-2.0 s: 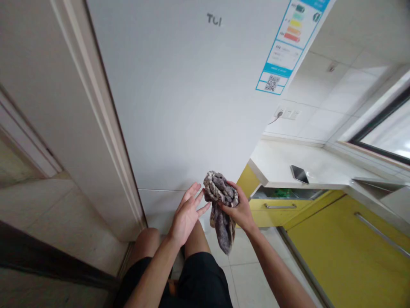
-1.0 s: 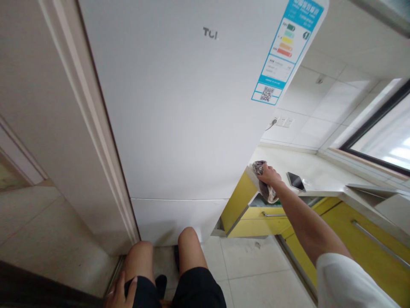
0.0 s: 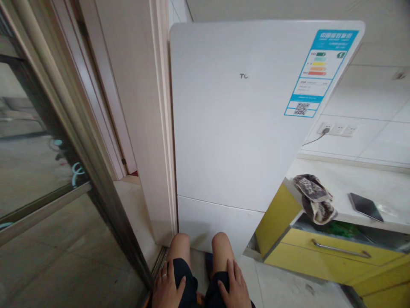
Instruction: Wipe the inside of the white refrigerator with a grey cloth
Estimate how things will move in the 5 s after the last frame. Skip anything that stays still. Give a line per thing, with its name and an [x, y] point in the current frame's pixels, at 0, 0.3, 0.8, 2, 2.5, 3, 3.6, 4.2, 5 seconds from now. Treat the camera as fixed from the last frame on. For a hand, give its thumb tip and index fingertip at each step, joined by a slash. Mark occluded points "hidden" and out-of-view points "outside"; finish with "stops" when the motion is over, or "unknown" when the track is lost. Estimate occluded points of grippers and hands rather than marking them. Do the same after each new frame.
left hand: [178, 276]/[169, 261] [178, 275]/[170, 262] [177, 274]/[177, 269] [171, 273]/[175, 268] [174, 273]/[177, 271] [174, 274]/[178, 268] [172, 275]/[177, 270] [175, 266]/[178, 267] [169, 198]/[174, 195]
right hand: [222, 281]/[228, 261] [225, 285]/[230, 268] [226, 284]/[231, 267] [228, 284]/[233, 267] stops

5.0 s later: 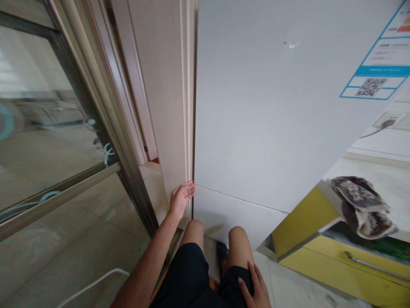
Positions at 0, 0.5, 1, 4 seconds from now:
grey patterned cloth: [362, 205] [362, 205] [362, 205] [351, 203]
white upper refrigerator door: [272, 101] [272, 101] [272, 99] [254, 105]
left hand: [187, 185]/[192, 183] [185, 157]/[192, 154] [190, 152]/[194, 152] [195, 182]/[190, 179]
right hand: [241, 277]/[248, 263] [243, 278]/[246, 264] [241, 278]/[245, 265] [351, 203]/[357, 193]

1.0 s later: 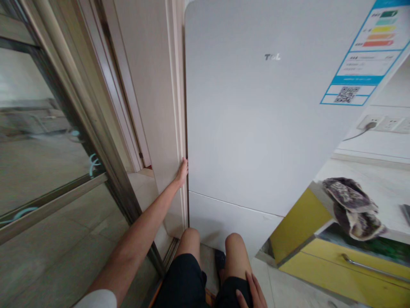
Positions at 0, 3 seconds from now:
grey patterned cloth: [352, 206] [343, 205]
white upper refrigerator door: [259, 106] [240, 113]
left hand: [184, 159]/[188, 158] [188, 190]/[183, 186]
right hand: [239, 289]/[244, 275] [343, 205]/[348, 195]

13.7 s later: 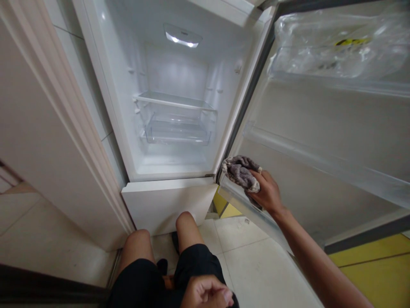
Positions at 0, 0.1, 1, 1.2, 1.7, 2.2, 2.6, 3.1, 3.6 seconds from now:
grey patterned cloth: [242, 173] [232, 170] [210, 212] [214, 213] [214, 207] [233, 225] [277, 260] [356, 282] [329, 207]
right hand: [247, 185]/[245, 172] [239, 180]/[236, 169] [215, 213]/[213, 212] [222, 219]/[219, 215] [217, 205]/[218, 201] [239, 216]/[242, 214] [285, 254]/[287, 253] [359, 279]/[374, 283] [326, 207]/[345, 199]

